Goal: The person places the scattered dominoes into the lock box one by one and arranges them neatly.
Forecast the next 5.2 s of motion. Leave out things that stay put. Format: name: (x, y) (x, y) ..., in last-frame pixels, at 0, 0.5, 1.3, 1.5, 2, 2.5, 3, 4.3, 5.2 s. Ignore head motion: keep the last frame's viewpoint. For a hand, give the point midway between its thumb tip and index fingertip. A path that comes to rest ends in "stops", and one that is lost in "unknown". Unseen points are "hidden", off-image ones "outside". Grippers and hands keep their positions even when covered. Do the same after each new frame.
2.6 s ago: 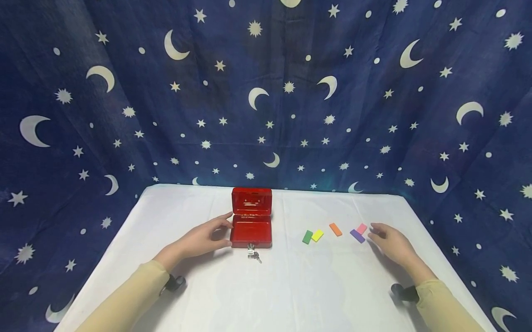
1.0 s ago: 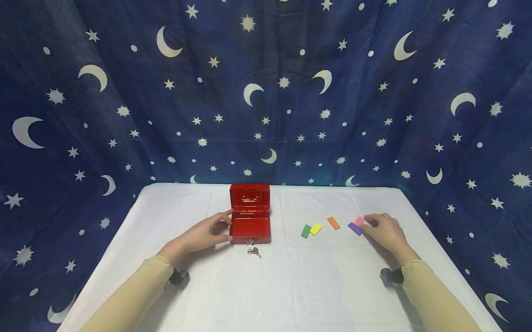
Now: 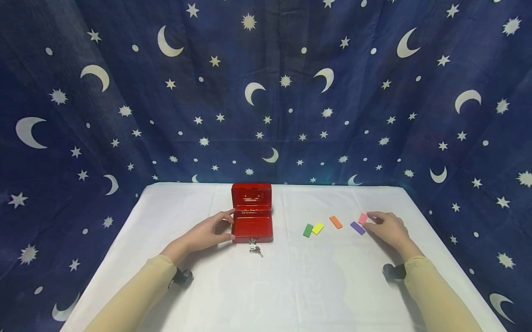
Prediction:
pink domino: (363, 219) (363, 218) (363, 218) (363, 218) (363, 218) (363, 219) (362, 219) (365, 216) (335, 210)
right hand: (370, 220) (370, 221) (369, 221) (370, 221) (370, 221) (370, 222) (370, 222) (371, 217) (340, 211)

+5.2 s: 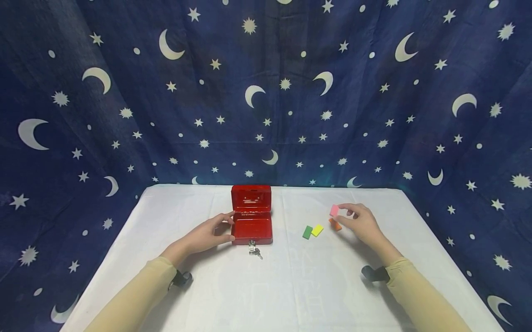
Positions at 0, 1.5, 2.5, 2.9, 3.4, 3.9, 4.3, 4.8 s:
pink domino: (334, 211) (281, 220) (256, 218) (248, 220) (243, 222) (240, 226) stops
right hand: (339, 213) (284, 222) (259, 221) (251, 222) (246, 223) (243, 227) stops

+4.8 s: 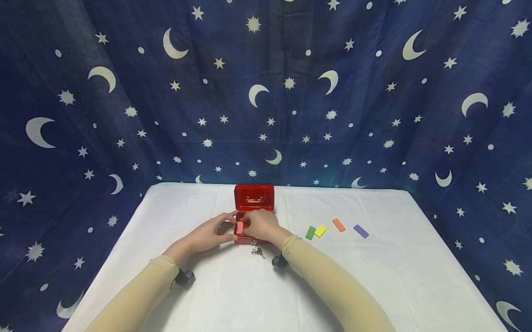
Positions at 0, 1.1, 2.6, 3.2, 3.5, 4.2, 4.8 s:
right hand: (243, 230) (242, 230) (244, 227) (272, 218) (293, 217) (338, 220) (362, 225)

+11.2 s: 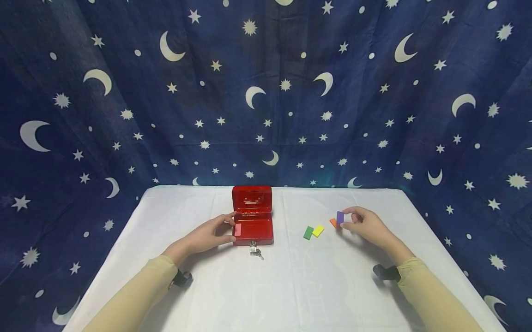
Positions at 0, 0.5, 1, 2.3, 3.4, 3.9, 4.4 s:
purple domino: (340, 219) (322, 219) (307, 218) (270, 221) (250, 223) (247, 227) (245, 228)
right hand: (345, 220) (326, 222) (311, 221) (274, 223) (253, 226) (250, 228) (248, 231)

